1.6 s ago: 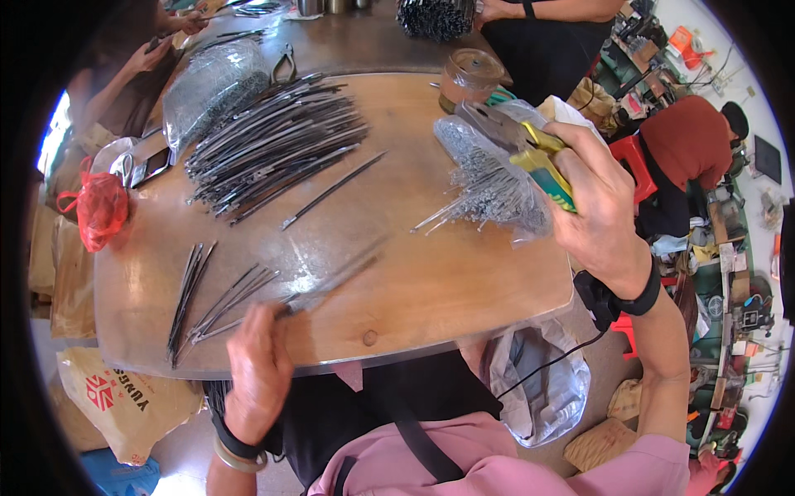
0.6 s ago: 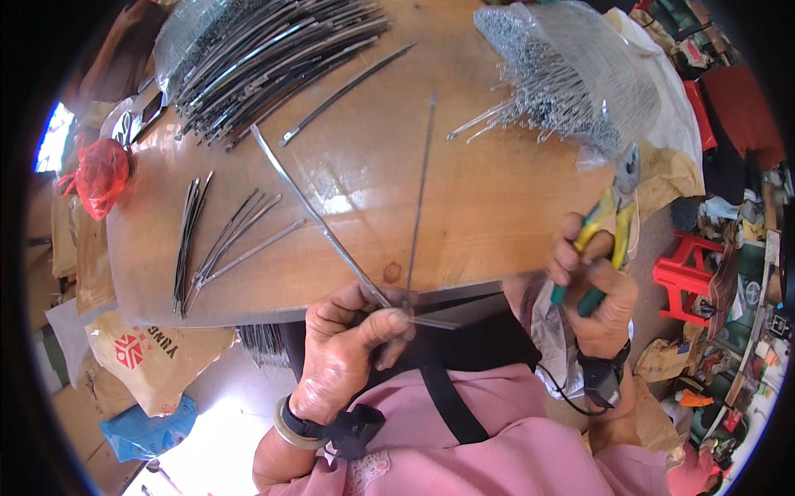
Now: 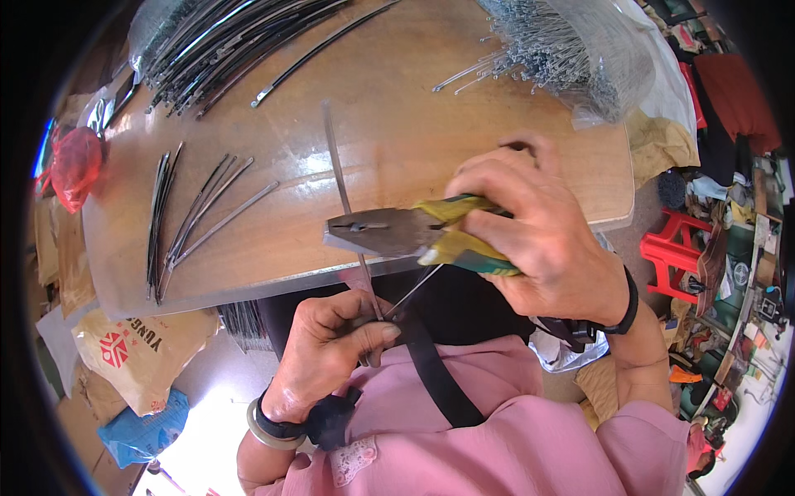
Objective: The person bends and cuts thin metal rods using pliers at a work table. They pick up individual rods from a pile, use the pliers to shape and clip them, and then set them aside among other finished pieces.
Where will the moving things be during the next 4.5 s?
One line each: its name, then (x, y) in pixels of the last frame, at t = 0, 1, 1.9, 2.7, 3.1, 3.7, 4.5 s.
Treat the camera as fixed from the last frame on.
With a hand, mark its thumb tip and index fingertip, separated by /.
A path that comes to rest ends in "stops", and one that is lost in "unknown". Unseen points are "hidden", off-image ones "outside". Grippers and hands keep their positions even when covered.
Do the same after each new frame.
yellow-green pliers: (429, 233) (502, 256) (448, 143) (408, 21) (451, 23) (692, 18) (586, 158)
hinged dark metal rod: (352, 223) (413, 264) (217, 267) (232, 229) stops
hinged dark metal rod: (320, 47) (320, 47) (320, 47) (313, 44) (269, 134) (317, 193) (339, 277)
thin silver eyelet wire: hidden hidden hidden hidden hidden (468, 79) (484, 323)
left hand: (393, 330)/(395, 327) (385, 294)/(397, 281) (208, 293)/(211, 285) (278, 94)/(270, 90) (220, 230)/(221, 227) (293, 288)/(295, 277) (375, 353)/(393, 308)
right hand: (490, 259)/(478, 230) (501, 281)/(509, 259) (488, 192)/(471, 146) (488, 48)/(478, 36) (541, 60)/(514, 28) (646, 42)/(623, 2) (576, 247)/(575, 229)

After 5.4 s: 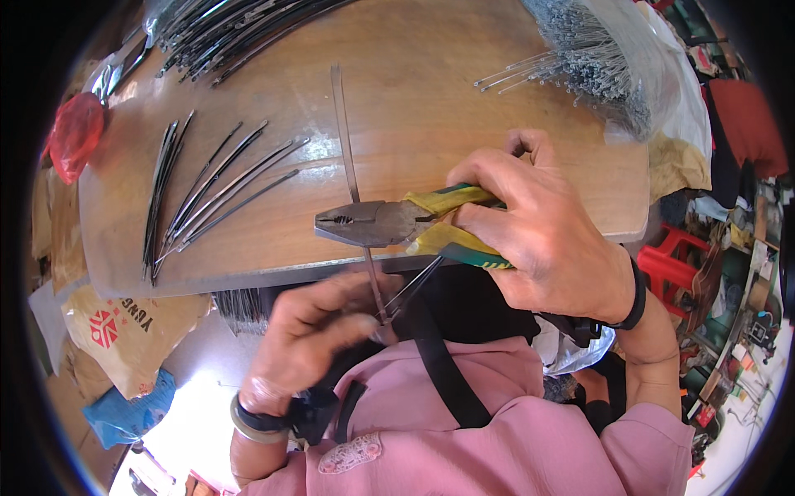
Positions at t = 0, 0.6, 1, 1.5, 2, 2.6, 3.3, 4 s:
yellow-green pliers: (420, 227) (521, 240) (476, 280) (441, 132) (415, 19) (626, 166) (628, 145) (625, 212)
hinged dark metal rod: (356, 205) (386, 246) (434, 237) (189, 265) hidden hidden hidden hidden
hinged dark metal rod: hidden hidden hidden hidden hidden hidden (274, 137) (411, 227)
thin silver eyelet wire: hidden hidden hidden hidden hidden (489, 183) (511, 218) (502, 275)
left hand: (375, 321)/(393, 302) (412, 277)/(421, 277) (409, 286)/(411, 280) (199, 274)/(204, 266) (182, 103)/(181, 66) (215, 43)/(218, 25) (232, 234)/(239, 182) (430, 305)/(432, 286)
right hand: (495, 259)/(470, 220) (523, 268)/(531, 246) (498, 317)/(503, 285) (489, 179)/(491, 150) (519, 52)/(499, 28) (566, 197)/(573, 189) (595, 197)/(586, 188) (553, 266)/(565, 247)

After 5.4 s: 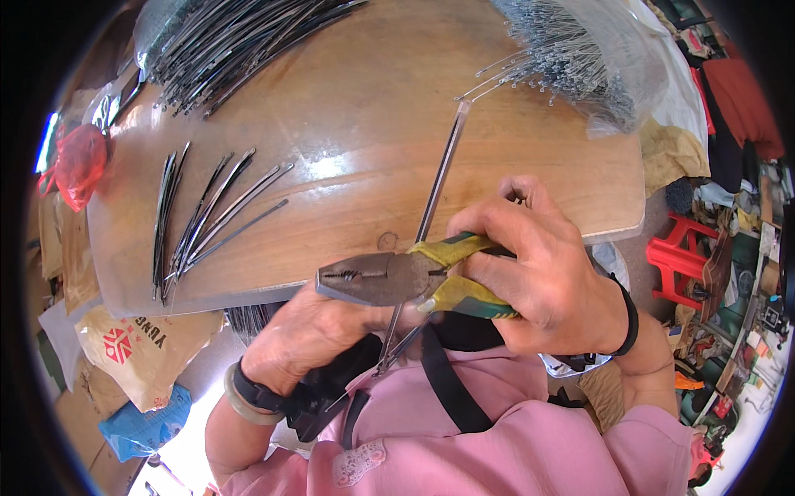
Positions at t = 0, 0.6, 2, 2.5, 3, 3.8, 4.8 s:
yellow-green pliers: (422, 277) (471, 288) (697, 66) (650, 154) (609, 176) (530, 193) (423, 292)
hinged dark metal rod: (429, 217) (406, 255) hidden hidden hidden hidden hidden
hinged dark metal rod: hidden hidden (301, 34) (262, 234) (303, 272) (359, 244) (429, 229)
thin silver eyelet wire: hidden hidden (567, 97) (524, 224) (472, 276) (449, 283) (400, 348)
left hand: (419, 314)/(425, 305) (380, 306)/(382, 300) (239, 72)/(236, 68) (315, 326)/(321, 273) (384, 321)/(383, 303) (408, 329)/(409, 320) (399, 323)/(415, 298)
right hand: (489, 302)/(475, 271) (483, 331)/(476, 295) (651, 100)/(647, 68) (641, 197)/(628, 176) (549, 265)/(547, 229) (482, 267)/(484, 253) (491, 305)/(474, 281)

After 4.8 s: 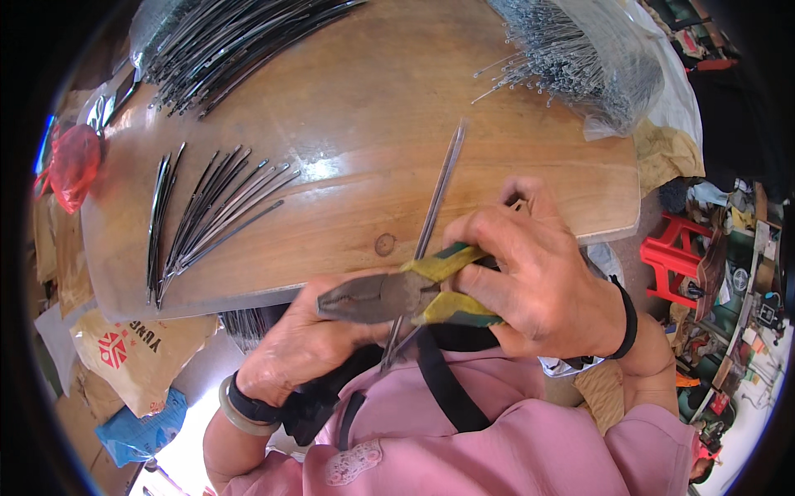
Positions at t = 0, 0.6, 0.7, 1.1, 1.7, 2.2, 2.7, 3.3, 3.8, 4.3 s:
yellow-green pliers: (422, 293) (494, 274) (483, 287) (423, 301) (438, 114) (687, 121) (621, 193) (563, 213) (426, 239) (427, 274)
hinged dark metal rod: (427, 229) (422, 246) (420, 248) (373, 261) (203, 206) hidden hidden hidden hidden hidden
hinged dark metal rod: hidden hidden hidden hidden hidden hidden (199, 198) (325, 268) (322, 254) (362, 245)
thin silver eyelet wire: hidden hidden hidden hidden hidden (581, 145) (504, 249) (460, 275) (400, 314) hidden
left hand: (398, 324)/(414, 299) (404, 299)/(395, 288) (402, 300)/(391, 294) (355, 303)/(344, 299) (182, 244)/(175, 216) (223, 72)/(220, 66) (204, 315)/(225, 258) (401, 323)/(401, 312) (373, 313)/(390, 303) (406, 294)/(412, 309)
right hand: (490, 305)/(475, 281) (500, 317)/(499, 285) (497, 330)/(495, 293) (466, 337)/(464, 302) (505, 133)/(501, 110) (615, 156)/(616, 148) (634, 237)/(622, 233) (527, 257)/(542, 228) (498, 264)/(485, 236) (467, 269)/(468, 247)

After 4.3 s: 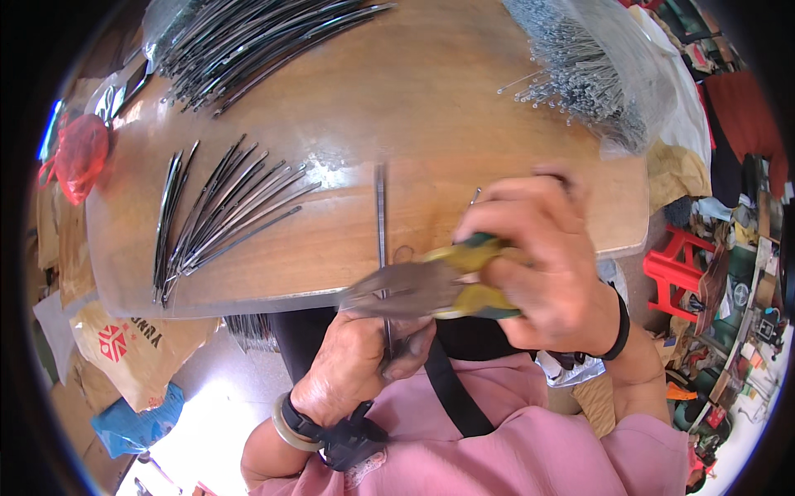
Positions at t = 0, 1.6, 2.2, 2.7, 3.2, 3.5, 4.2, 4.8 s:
yellow-green pliers: (447, 285) (431, 81) (576, 186) (544, 193) (550, 196) (549, 193) (538, 195) (660, 177)
hinged dark metal rod: (384, 254) (217, 183) hidden hidden hidden hidden hidden hidden
hinged dark metal rod: hidden hidden (277, 50) (286, 68) (279, 48) stops
hinged dark metal rod: hidden hidden hidden hidden hidden hidden (340, 49) (315, 178)
thin silver eyelet wire: hidden hidden (464, 211) (469, 252) (446, 274) (459, 270) (452, 266) (517, 244)
left hand: (425, 304)/(430, 318) (204, 199)/(193, 168) (218, 95)/(216, 85) (244, 71)/(247, 52) (215, 84)/(219, 66) (268, 93)/(266, 75) (278, 100)/(281, 87) (300, 274)/(300, 218)
right hand: (486, 282)/(489, 262) (493, 104)/(494, 88) (539, 222)/(554, 202) (508, 245)/(515, 231) (515, 249)/(520, 237) (515, 248)/(520, 236) (512, 248)/(518, 236) (615, 236)/(609, 222)

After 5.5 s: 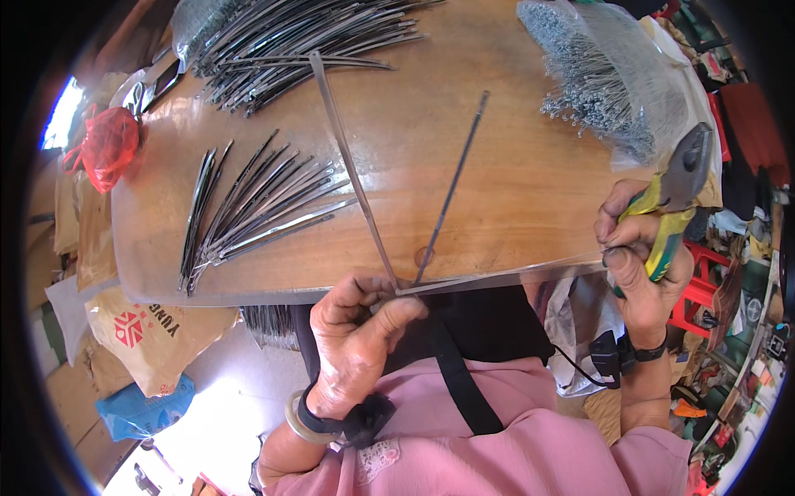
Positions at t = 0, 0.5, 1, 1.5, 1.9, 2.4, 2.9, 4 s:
yellow-green pliers: (666, 208) (534, 211) (471, 266) (468, 262) (442, 300) (504, 299) (415, 291) (434, 275)
hinged dark metal rod: (375, 229) (439, 241) (457, 232) (436, 233) (414, 258) (448, 263) (362, 238) (322, 269)
thin silver eyelet wire: (503, 273) (470, 291) (456, 310) (448, 321) (408, 378) hidden hidden hidden
left hand: (414, 300)/(399, 294) (434, 320)/(429, 306) (437, 335)/(433, 319) (422, 336)/(429, 311) (446, 322)/(451, 326) (432, 306)/(420, 296) (360, 288)/(338, 285) (312, 290)/(300, 286)
right hand: (604, 261)/(610, 235) (506, 280)/(512, 269) (520, 299)/(515, 268) (520, 304)/(513, 269) (485, 312)/(494, 289) (513, 344)/(514, 309) (456, 338)/(463, 301) (486, 313)/(492, 273)

